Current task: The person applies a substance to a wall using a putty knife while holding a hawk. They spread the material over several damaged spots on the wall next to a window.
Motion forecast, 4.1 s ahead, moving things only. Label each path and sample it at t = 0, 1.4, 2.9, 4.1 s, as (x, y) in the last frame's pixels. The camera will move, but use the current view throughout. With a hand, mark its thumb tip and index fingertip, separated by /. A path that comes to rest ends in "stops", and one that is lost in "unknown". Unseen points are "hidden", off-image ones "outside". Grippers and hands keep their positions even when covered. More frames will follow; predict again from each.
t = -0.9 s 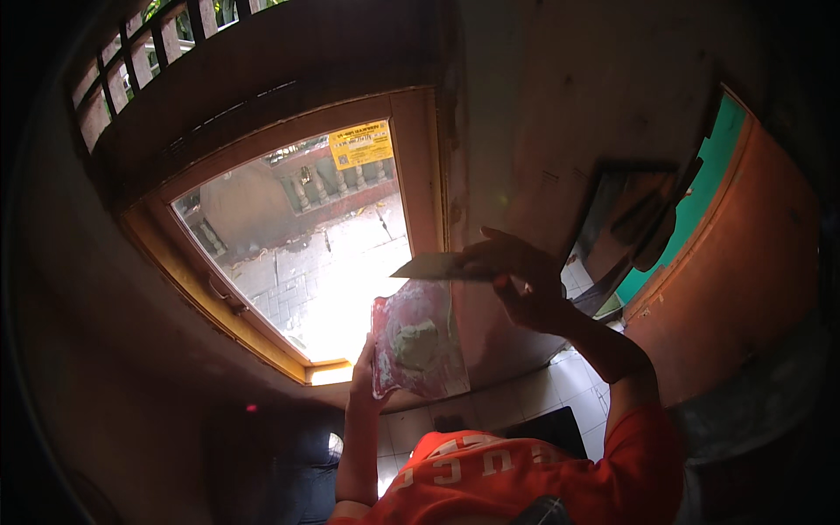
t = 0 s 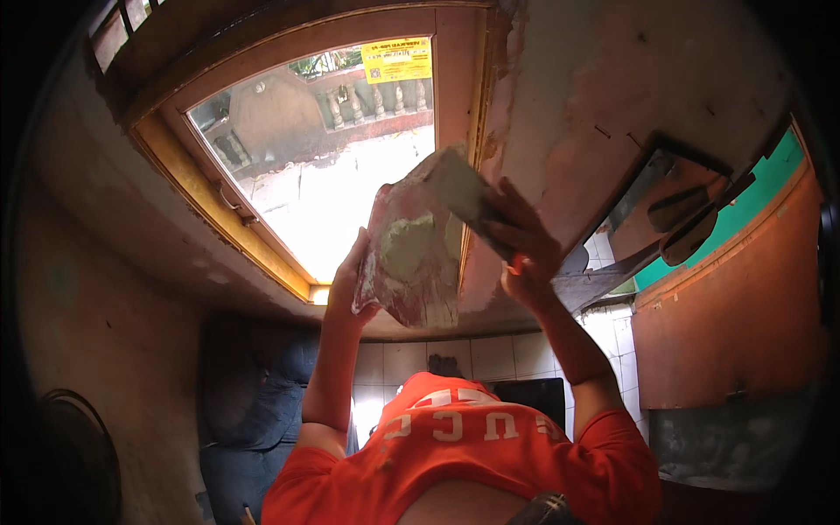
plastering hawk with putty: (411, 252) (537, 340) (615, 308) (661, 414)
wide-blade putty knife: (472, 201) hidden (627, 288) (654, 428)
left hand: (355, 235)/(388, 225) (528, 321)/(533, 328) (622, 300)/(615, 294) (675, 404)/(670, 409)
right hand: (503, 247)/(488, 229) (541, 381)/(545, 367) (567, 441)/(567, 443) (571, 439)/(569, 442)

